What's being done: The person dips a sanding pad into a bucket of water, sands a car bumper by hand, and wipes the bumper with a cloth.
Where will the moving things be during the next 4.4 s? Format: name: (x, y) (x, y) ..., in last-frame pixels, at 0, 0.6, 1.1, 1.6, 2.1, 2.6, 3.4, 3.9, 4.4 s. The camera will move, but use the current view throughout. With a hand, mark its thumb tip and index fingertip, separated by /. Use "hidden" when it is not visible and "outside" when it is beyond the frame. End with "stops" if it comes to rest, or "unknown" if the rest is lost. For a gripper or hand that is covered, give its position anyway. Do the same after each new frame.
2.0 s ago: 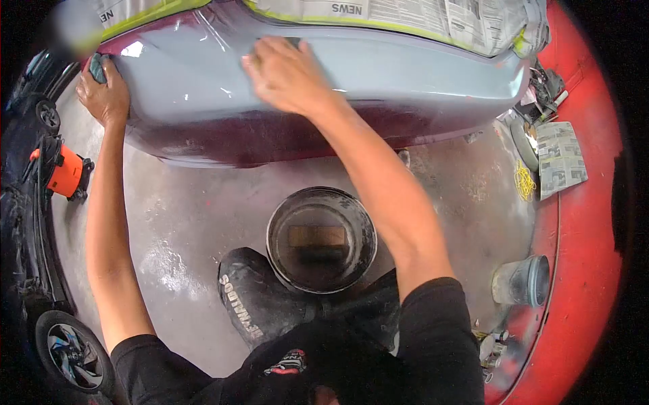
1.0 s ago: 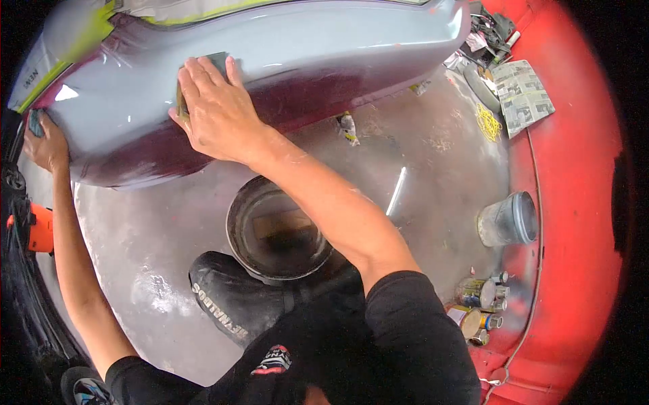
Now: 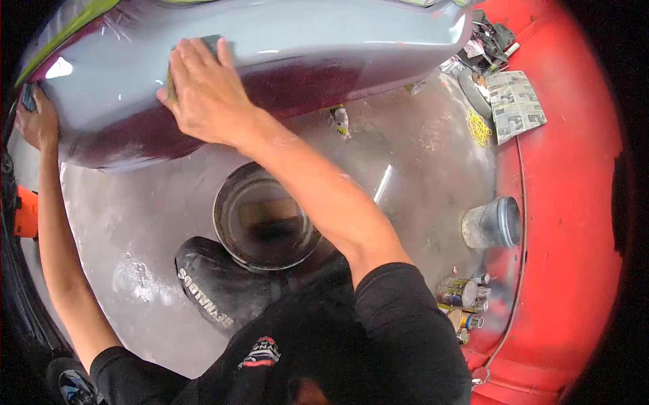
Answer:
dark sanding pad with yellow backing: (195, 61) (241, 29) (257, 13) (240, 41) (268, 44) (298, 39) (293, 185) (308, 202) (324, 196)
blue-grey cloth: (29, 98) (29, 97) (29, 94) (30, 90) (28, 93) (36, 98) (359, 19) (284, 26) (63, 70)
right hand: (183, 86)/(195, 58) (232, 51)/(233, 29) (249, 24)/(255, 15) (233, 63)/(232, 30) (256, 62)/(250, 35) (276, 56)/(279, 36) (291, 193)/(291, 182) (305, 205)/(308, 199) (319, 205)/(318, 188)

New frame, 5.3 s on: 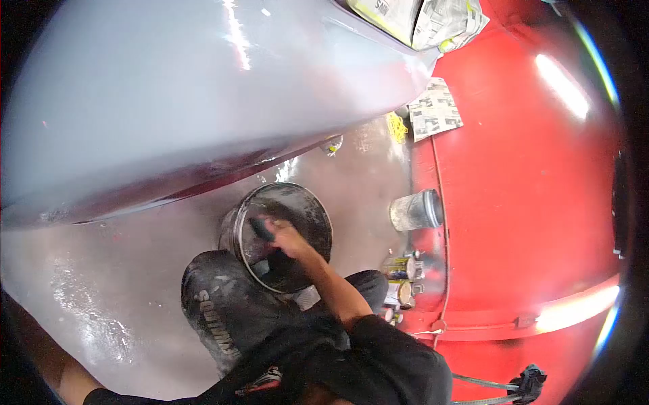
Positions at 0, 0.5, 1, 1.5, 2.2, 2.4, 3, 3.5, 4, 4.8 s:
dark sanding pad with yellow backing: hidden hidden hidden (389, 67) (281, 17) (206, 11) (229, 9) (198, 11) (182, 16) (141, 15)

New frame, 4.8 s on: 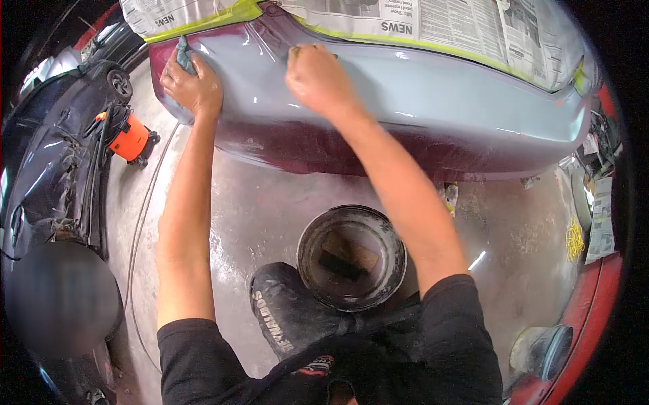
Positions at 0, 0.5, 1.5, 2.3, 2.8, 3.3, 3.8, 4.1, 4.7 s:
dark sanding pad with yellow backing: (306, 55) (262, 28) (332, 33) (256, 39) (252, 49) (266, 50) (292, 59) (483, 83) (510, 94)
right hand: (283, 70)/(294, 69) (250, 41)/(259, 35) (329, 54)/(331, 35) (247, 56)/(263, 37) (247, 55)/(258, 28) (265, 58)/(256, 30) (290, 72)/(292, 41) (468, 90)/(467, 76) (495, 92)/(492, 81)

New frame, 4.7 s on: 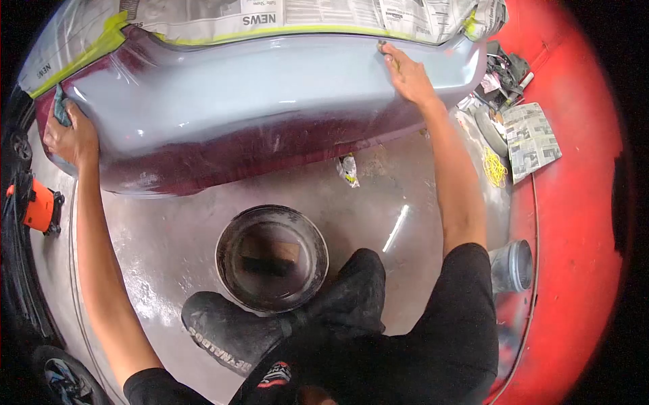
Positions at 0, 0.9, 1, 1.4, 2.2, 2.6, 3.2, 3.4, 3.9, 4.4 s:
dark sanding pad with yellow backing: (387, 55) (218, 66) (282, 54) (175, 84) (270, 54) (200, 80) (189, 81) (154, 85) (306, 70) (333, 92)
blue-grey cloth: (62, 107) (61, 107) (61, 107) (61, 107) (61, 107) (62, 108) (62, 107) (59, 109) (71, 108) (272, 64)
left hand: (71, 99)/(55, 102) (70, 101)/(54, 104) (70, 100)/(54, 102) (71, 100)/(55, 101) (71, 101)/(56, 102) (70, 102)/(53, 104) (70, 103)/(53, 104) (70, 103)/(54, 100) (81, 95)/(69, 88) (287, 65)/(274, 53)
right hand: (371, 57)/(367, 47) (219, 82)/(225, 72) (279, 66)/(272, 55) (180, 97)/(181, 76) (264, 75)/(252, 52) (183, 95)/(192, 71) (170, 94)/(181, 82) (140, 100)/(146, 84) (289, 82)/(298, 77) (322, 103)/(329, 87)

